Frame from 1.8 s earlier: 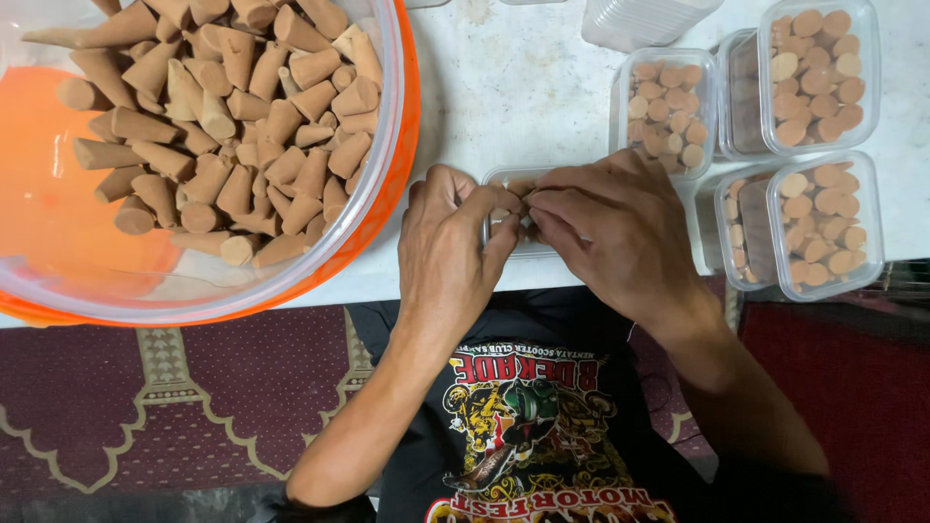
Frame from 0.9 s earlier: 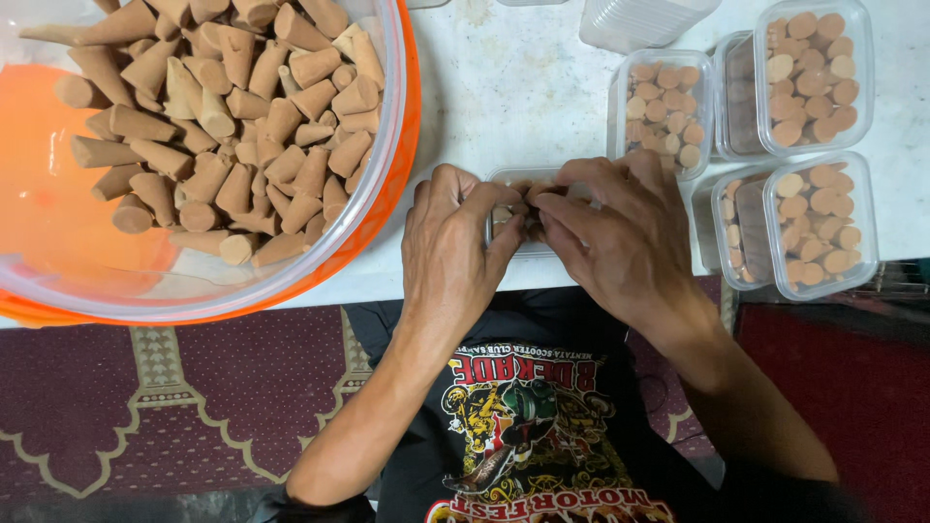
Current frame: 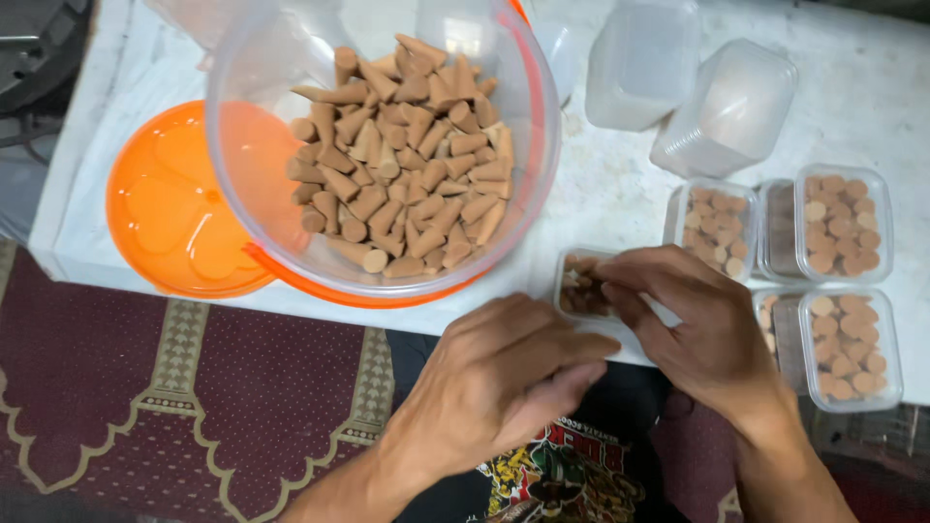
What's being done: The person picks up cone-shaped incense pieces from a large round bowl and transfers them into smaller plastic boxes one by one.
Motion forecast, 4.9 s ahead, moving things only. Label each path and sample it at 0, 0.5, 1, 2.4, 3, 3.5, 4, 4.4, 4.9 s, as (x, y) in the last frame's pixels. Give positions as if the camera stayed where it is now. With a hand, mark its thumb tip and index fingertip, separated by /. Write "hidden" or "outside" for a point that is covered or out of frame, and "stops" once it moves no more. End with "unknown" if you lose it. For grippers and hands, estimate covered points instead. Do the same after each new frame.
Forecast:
brown incense cone: hidden hidden hidden (615, 264) (631, 290) (622, 284) (601, 284) (603, 286) hidden
left hand: (593, 373)/(608, 348) (394, 122)/(380, 136) (404, 167)/(379, 167) (622, 281)/(626, 261) (630, 305)/(632, 278) (587, 267)/(597, 241) (573, 267)/(583, 244) (573, 272)/(585, 247) (582, 365)/(606, 324)
right hand: (611, 292)/(601, 275) (476, 146)/(457, 120) (492, 151)/(513, 170) (702, 282)/(698, 273) (642, 303)/(652, 289) (622, 290)/(627, 285) (635, 295)/(598, 282) (638, 298)/(603, 281) (655, 255)/(652, 241)

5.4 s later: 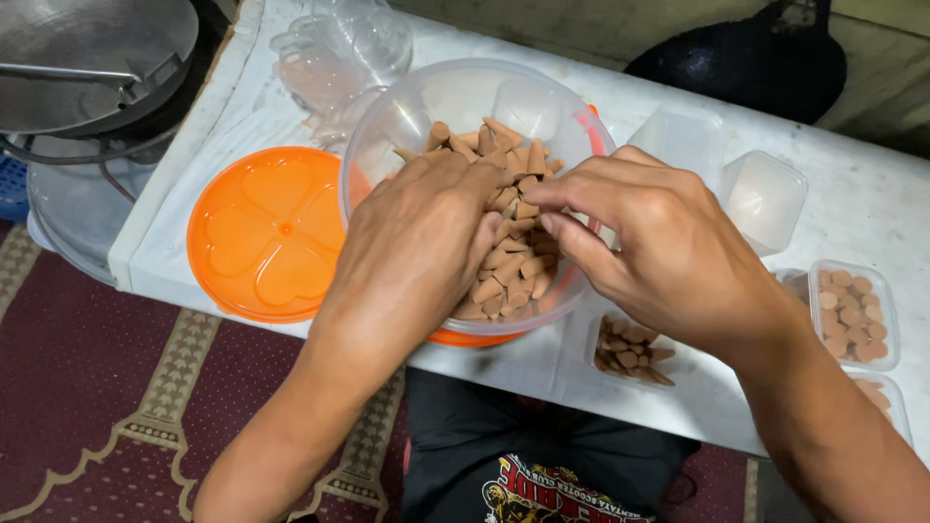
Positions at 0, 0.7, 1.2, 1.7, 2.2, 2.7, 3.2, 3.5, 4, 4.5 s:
brown incense cone: hidden (529, 224) (670, 311) (685, 345) (657, 337) (633, 331) (632, 331) (635, 328) hidden hidden
left hand: (489, 221)/(482, 210) (512, 242)/(515, 194) (692, 328)/(688, 299) (629, 355)/(633, 321) (613, 349)/(611, 310) (610, 348)/(613, 311) (613, 347)/(612, 311) (618, 352)/(601, 305) (511, 352)/(533, 311) (434, 226)/(434, 236)
right hand: (554, 219)/(529, 194) (556, 223)/(545, 209) (649, 328)/(695, 288) (665, 354)/(682, 342) (630, 334)/(631, 330) (635, 337)/(628, 326) (657, 340)/(626, 327) (682, 344)/(652, 327) (602, 318)/(589, 304) (515, 254)/(506, 268)

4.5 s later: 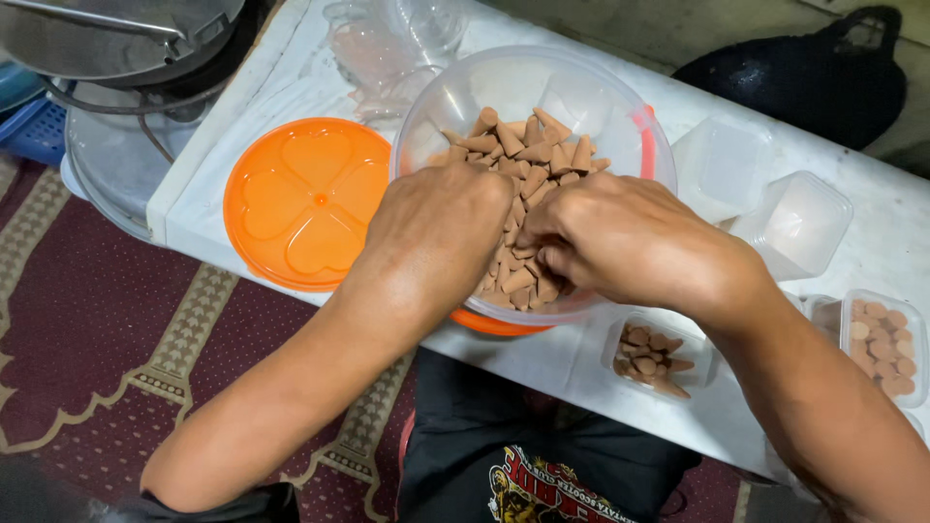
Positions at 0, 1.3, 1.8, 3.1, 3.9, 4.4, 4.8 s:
brown incense cone: hidden (764, 360) (725, 367) (648, 359) (670, 364) hidden hidden
left hand: (483, 213)/(481, 224) (771, 378)/(767, 378) (720, 353)/(729, 321) (639, 346)/(648, 314) (642, 347)/(647, 305) (634, 386)/(645, 317) (493, 181)/(490, 200)
right hand: (561, 250)/(550, 262) (742, 372)/(755, 347) (720, 377)/(736, 362) (678, 366)/(646, 357) (698, 364)/(679, 353) (727, 316)/(729, 307) (592, 227)/(561, 206)

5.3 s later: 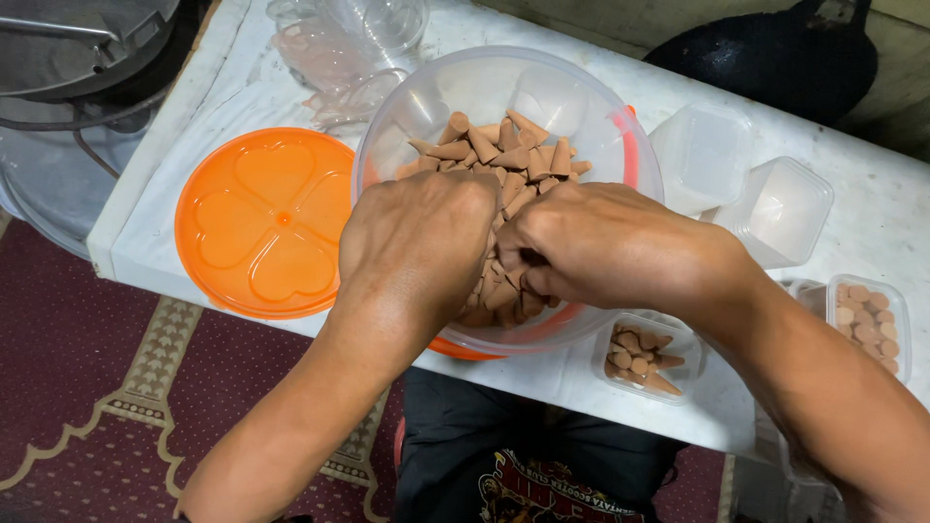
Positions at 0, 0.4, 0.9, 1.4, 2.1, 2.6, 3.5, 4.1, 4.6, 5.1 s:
brown incense cone: hidden (601, 257) (730, 365) (692, 355) (686, 353) (672, 353) hidden hidden hidden hidden
left hand: (452, 219)/(468, 222) (511, 221)/(495, 211) (779, 399)/(782, 379) (685, 365)/(693, 358) (686, 356)/(700, 349) (660, 362)/(664, 360) (740, 487)/(746, 440) (485, 202)/(490, 193) (495, 197)/(487, 195) (639, 278)/(632, 266)
right hand: (549, 275)/(547, 279) (639, 271)/(592, 243) (719, 376)/(738, 374) (683, 367)/(694, 364) (688, 362)/(698, 357) (670, 367)/(673, 352) (732, 344)/(727, 338) (570, 171)/(565, 187) (539, 166)/(519, 164) (722, 279)/(736, 282)

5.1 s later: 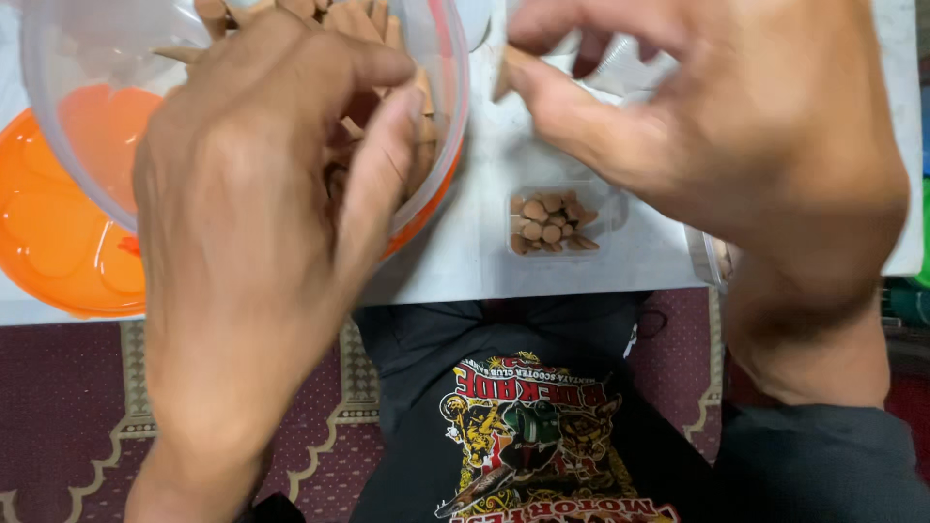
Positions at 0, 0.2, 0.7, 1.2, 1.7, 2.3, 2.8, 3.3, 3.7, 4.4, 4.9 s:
tan incense cone: (504, 74) (620, 193) (592, 238) (600, 229) (583, 241) (581, 232) hidden hidden hidden hidden hidden
brown incense cone: hidden hidden hidden hidden hidden hidden hidden hidden hidden (289, 58) (562, 160)
left hand: (421, 128)/(409, 115) (598, 279)/(594, 251) (572, 243)/(580, 230) (566, 241)/(574, 228) (565, 240)/(572, 232) (561, 235)/(565, 228) (439, 266)/(450, 223) (247, 109)/(258, 138) (264, 117)/(283, 137) (257, 87)/(272, 97) (504, 232)/(521, 192)
right hand: (540, 98)/(558, 96) (630, 188)/(630, 185) (595, 246)/(595, 239) (609, 233)/(612, 227) (595, 245)/(578, 239) (607, 229)/(597, 220) (572, 170)/(551, 162) (348, 14)/(363, 46) (372, 47)/(371, 58) (306, 62)/(276, 52) (557, 164)/(562, 131)

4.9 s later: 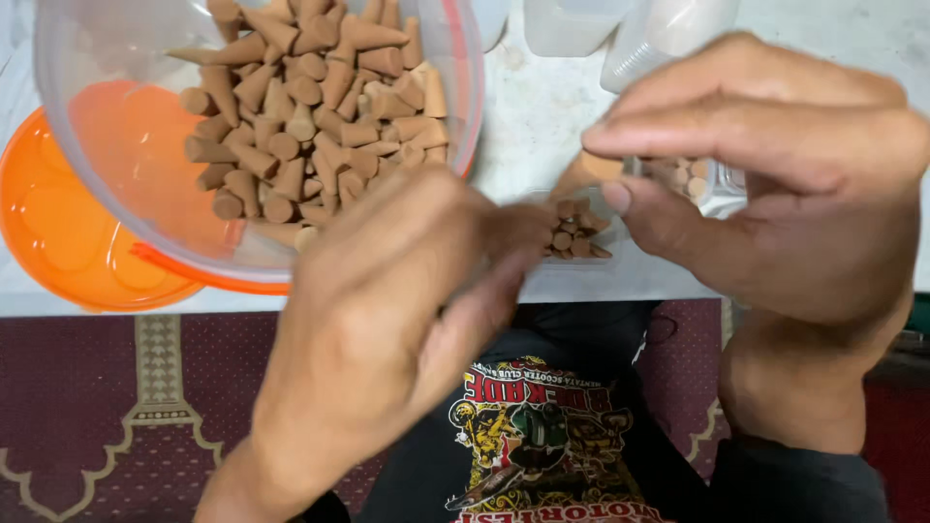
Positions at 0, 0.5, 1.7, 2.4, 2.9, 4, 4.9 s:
brown incense cone: (584, 170) (640, 205) (607, 238) hidden hidden hidden hidden
brown incense cone: hidden hidden hidden hidden hidden (305, 153) (602, 218)
left hand: (523, 249)/(541, 206) (538, 246)/(526, 193) (594, 235)/(598, 218) (526, 308)/(541, 253) (135, 132)/(167, 120) (314, 182)/(286, 148) (582, 217)/(594, 206)
right hand: (579, 175)/(586, 140) (652, 208)/(657, 197) (623, 243)/(614, 235) (567, 172)/(561, 184) (249, 100)/(205, 90) (329, 163)/(327, 141) (620, 219)/(623, 209)

